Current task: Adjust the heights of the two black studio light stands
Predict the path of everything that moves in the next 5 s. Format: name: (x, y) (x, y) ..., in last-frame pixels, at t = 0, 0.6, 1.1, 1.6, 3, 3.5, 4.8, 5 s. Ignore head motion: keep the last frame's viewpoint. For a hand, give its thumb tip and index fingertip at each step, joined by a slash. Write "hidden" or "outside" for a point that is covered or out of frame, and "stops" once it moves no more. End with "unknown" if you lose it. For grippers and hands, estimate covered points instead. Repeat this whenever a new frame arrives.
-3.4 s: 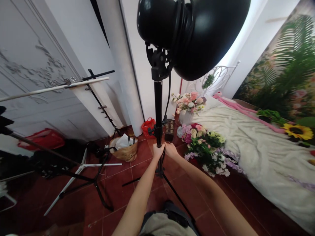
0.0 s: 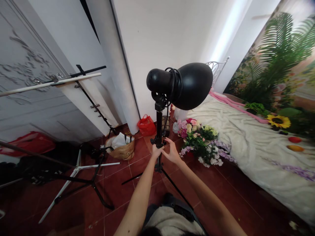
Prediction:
left hand: (165, 146)/(163, 146) (164, 146)/(163, 145) (164, 147)/(163, 145) (165, 146)/(163, 146) (165, 147)/(164, 145) (165, 146)/(163, 146) outside outside
right hand: (163, 151)/(165, 140) (166, 149)/(164, 141) (167, 144)/(166, 140) (164, 140)/(166, 141) (165, 141)/(167, 146) (165, 142)/(167, 147) outside unknown

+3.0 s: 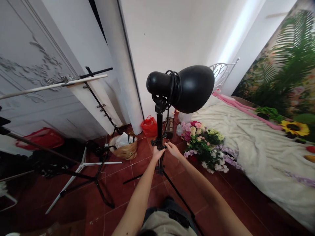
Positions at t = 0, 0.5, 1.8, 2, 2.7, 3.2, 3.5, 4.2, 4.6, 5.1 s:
left hand: (165, 149)/(164, 148) (166, 149)/(164, 149) outside outside unknown
right hand: (166, 144)/(168, 148) (166, 144)/(167, 150) outside unknown

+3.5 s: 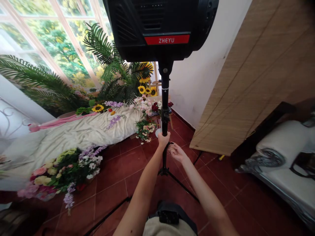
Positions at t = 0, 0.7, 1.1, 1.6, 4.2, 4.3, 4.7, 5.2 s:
black light stand with ZHEYU LED light: (165, 100) (164, 101) (165, 101) (166, 100) (165, 119) stops
right hand: (171, 144)/(176, 146) (169, 145)/(172, 146) (172, 141)/(171, 147) (165, 132)/(171, 124) (160, 137)/(166, 129) (165, 142)/(169, 133) (171, 149)/(173, 141) (172, 145)/(171, 145)

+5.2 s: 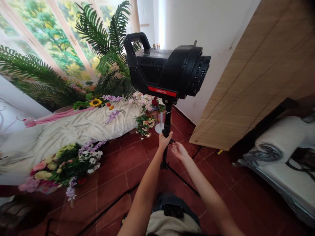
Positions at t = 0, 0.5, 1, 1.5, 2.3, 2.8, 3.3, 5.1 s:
right hand: (174, 142)/(174, 142) (173, 143)/(174, 144) (174, 141)/(177, 146) (173, 141)/(172, 144) (173, 139)/(173, 143) (174, 140)/(173, 147) (137, 181)/(139, 189) outside

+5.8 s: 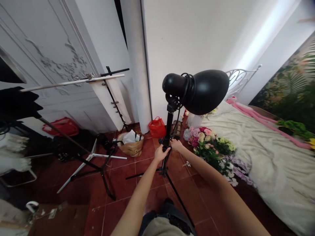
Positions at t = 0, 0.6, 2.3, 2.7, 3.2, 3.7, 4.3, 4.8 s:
black light stand with dome reflector lamp: (170, 121) (170, 122) (170, 120) (170, 115) (173, 97) (173, 93) (171, 94) (170, 94)
left hand: (170, 149)/(167, 147) (170, 148)/(167, 147) (165, 150)/(165, 149) (167, 149)/(166, 147) (169, 148)/(167, 145) (171, 142)/(171, 144) stops
right hand: (171, 146)/(170, 142) (171, 149)/(172, 145) (162, 142)/(167, 136) (163, 142)/(166, 134) (162, 130)/(167, 122) (160, 125)/(168, 117) (178, 155)/(173, 150) (175, 146)/(172, 142)

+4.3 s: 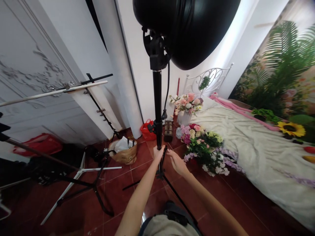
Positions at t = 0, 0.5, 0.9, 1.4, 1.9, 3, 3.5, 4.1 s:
left hand: (165, 146)/(163, 148) (164, 146)/(163, 148) (164, 146)/(164, 148) (164, 147)/(163, 148) (164, 147)/(163, 149) (165, 146)/(164, 149) (159, 160)/(158, 154) outside
right hand: (172, 158)/(167, 154) (168, 149)/(165, 145) (167, 147)/(167, 144) (164, 145)/(164, 147) (168, 150)/(165, 148) (164, 145)/(166, 152) (163, 162)/(164, 168) (188, 228)/outside

